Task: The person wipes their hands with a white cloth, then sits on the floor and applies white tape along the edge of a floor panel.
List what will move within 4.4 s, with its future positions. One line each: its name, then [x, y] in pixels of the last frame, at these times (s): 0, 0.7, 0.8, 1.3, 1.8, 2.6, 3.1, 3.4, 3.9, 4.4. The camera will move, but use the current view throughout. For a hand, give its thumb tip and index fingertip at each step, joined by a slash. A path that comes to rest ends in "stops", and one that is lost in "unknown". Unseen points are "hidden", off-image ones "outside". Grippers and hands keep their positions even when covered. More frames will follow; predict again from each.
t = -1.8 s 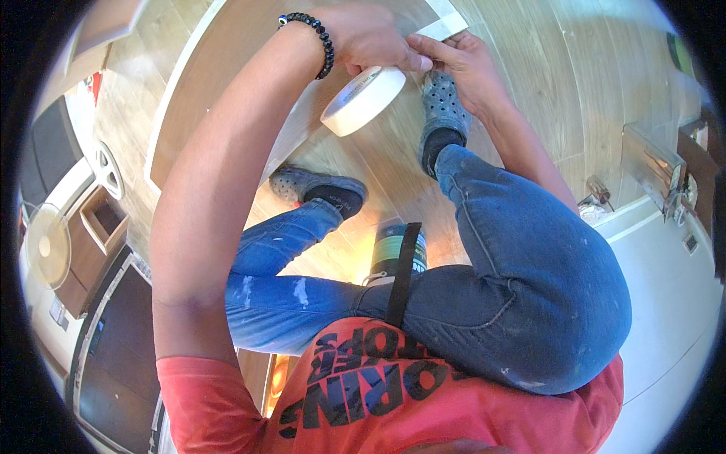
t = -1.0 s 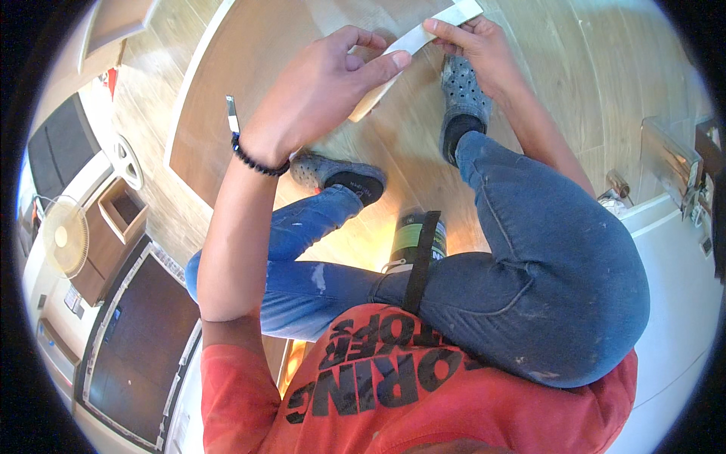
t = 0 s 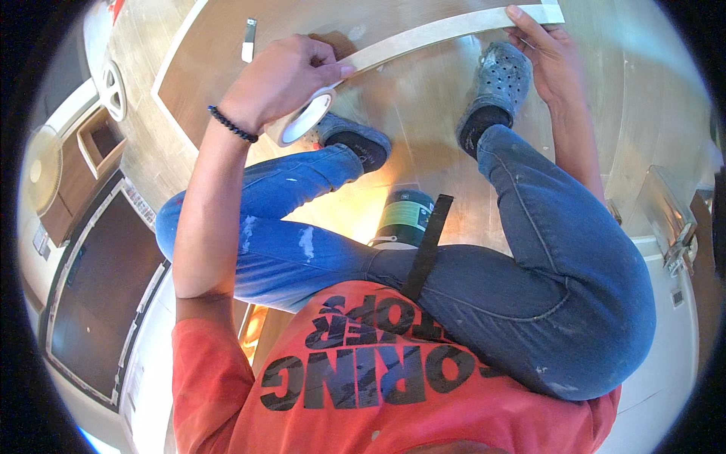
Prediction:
roll of white masking tape: [304, 119] [290, 113] [289, 119] [296, 120] hidden hidden hidden hidden hidden hidden
left hand: [349, 70]/[321, 84] [341, 68]/[316, 90] [339, 68]/[315, 91] [354, 63]/[322, 76] [352, 64]/[329, 71] [353, 65]/[327, 71] [353, 64]/[327, 71] [352, 66]/[325, 72] [352, 67]/[326, 73] [350, 61]/[337, 62]
right hand: [515, 13]/[518, 11] [516, 13]/[519, 10] [516, 12]/[519, 10] [515, 11]/[516, 9] [517, 10]/[519, 8] [516, 12]/[518, 8] [514, 26]/[527, 29] [450, 77]/[439, 36] [499, 57]/[504, 13] [571, 52]/[590, 28]

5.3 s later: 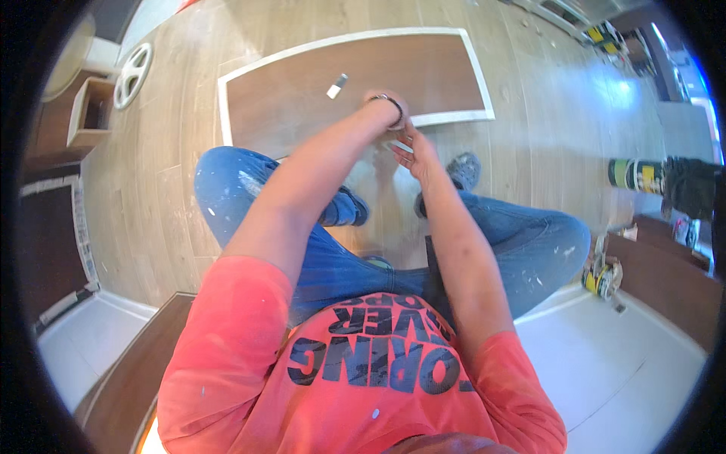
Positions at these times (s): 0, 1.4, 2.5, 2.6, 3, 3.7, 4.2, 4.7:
roll of white masking tape: hidden [252, 150] [260, 151] [260, 148] [269, 150] [270, 148] [262, 151] [263, 155]
left hand: [391, 122]/[390, 118] [269, 133]/[264, 132] [268, 153]/[252, 138] [270, 151]/[252, 137] [270, 158]/[253, 142] [301, 148]/[271, 141] [292, 144]/[284, 137] [291, 148]/[284, 141]

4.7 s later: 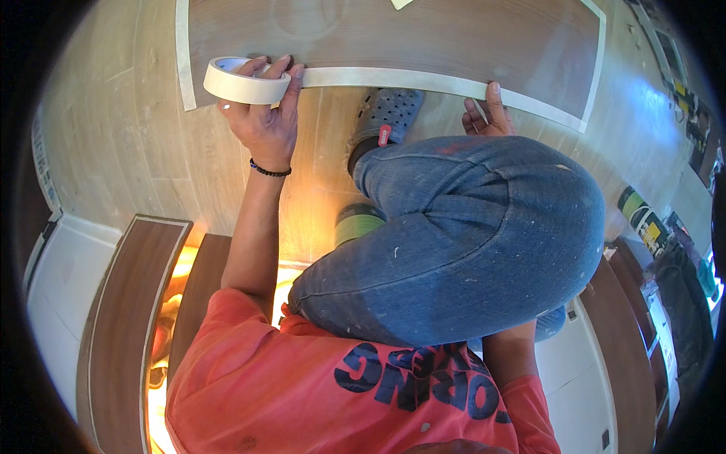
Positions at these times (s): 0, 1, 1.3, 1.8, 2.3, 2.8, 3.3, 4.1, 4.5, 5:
roll of white masking tape: [246, 81] [256, 78] [253, 76] [254, 77] [254, 79] [258, 76] [266, 56] [284, 59] [180, 102] [167, 105]
left hand: [299, 70]/[289, 60] [302, 72]/[293, 64] [301, 69]/[292, 62] [302, 72]/[294, 62] [304, 73]/[295, 63] [300, 73]/[293, 63] [317, 67]/[294, 48] [266, 65]/[246, 55] [169, 111]/[171, 113] [202, 93]/[151, 97]
right hand: [496, 82]/[483, 90] [474, 107]/[497, 104] [429, 114]/[432, 89] [439, 110]/[424, 90] [435, 112]/[423, 91] [392, 108]/[374, 83] [344, 101]/[324, 77] [358, 94]/[326, 76] [354, 95]/[314, 76] [350, 96]/[309, 78]

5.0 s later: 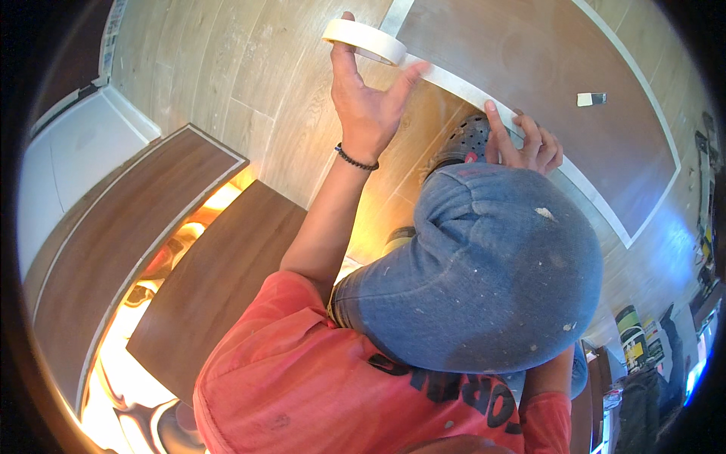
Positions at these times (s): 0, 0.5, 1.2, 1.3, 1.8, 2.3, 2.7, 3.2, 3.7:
roll of white masking tape: [364, 42] [347, 32] [340, 35] [340, 34] [336, 31] [336, 29] [336, 31] [337, 31] [342, 28]
left hand: [408, 59]/[351, 21] [396, 49]/[374, 46] [383, 44]/[370, 34] stops
right hand: [496, 141]/[486, 110] [494, 140]/[488, 111] [494, 140]/[487, 111] [495, 141]/[487, 111] [496, 139]/[488, 110] [494, 140]/[487, 111] [492, 139]/[486, 112] [493, 140]/[487, 113] [483, 132]/[476, 102]

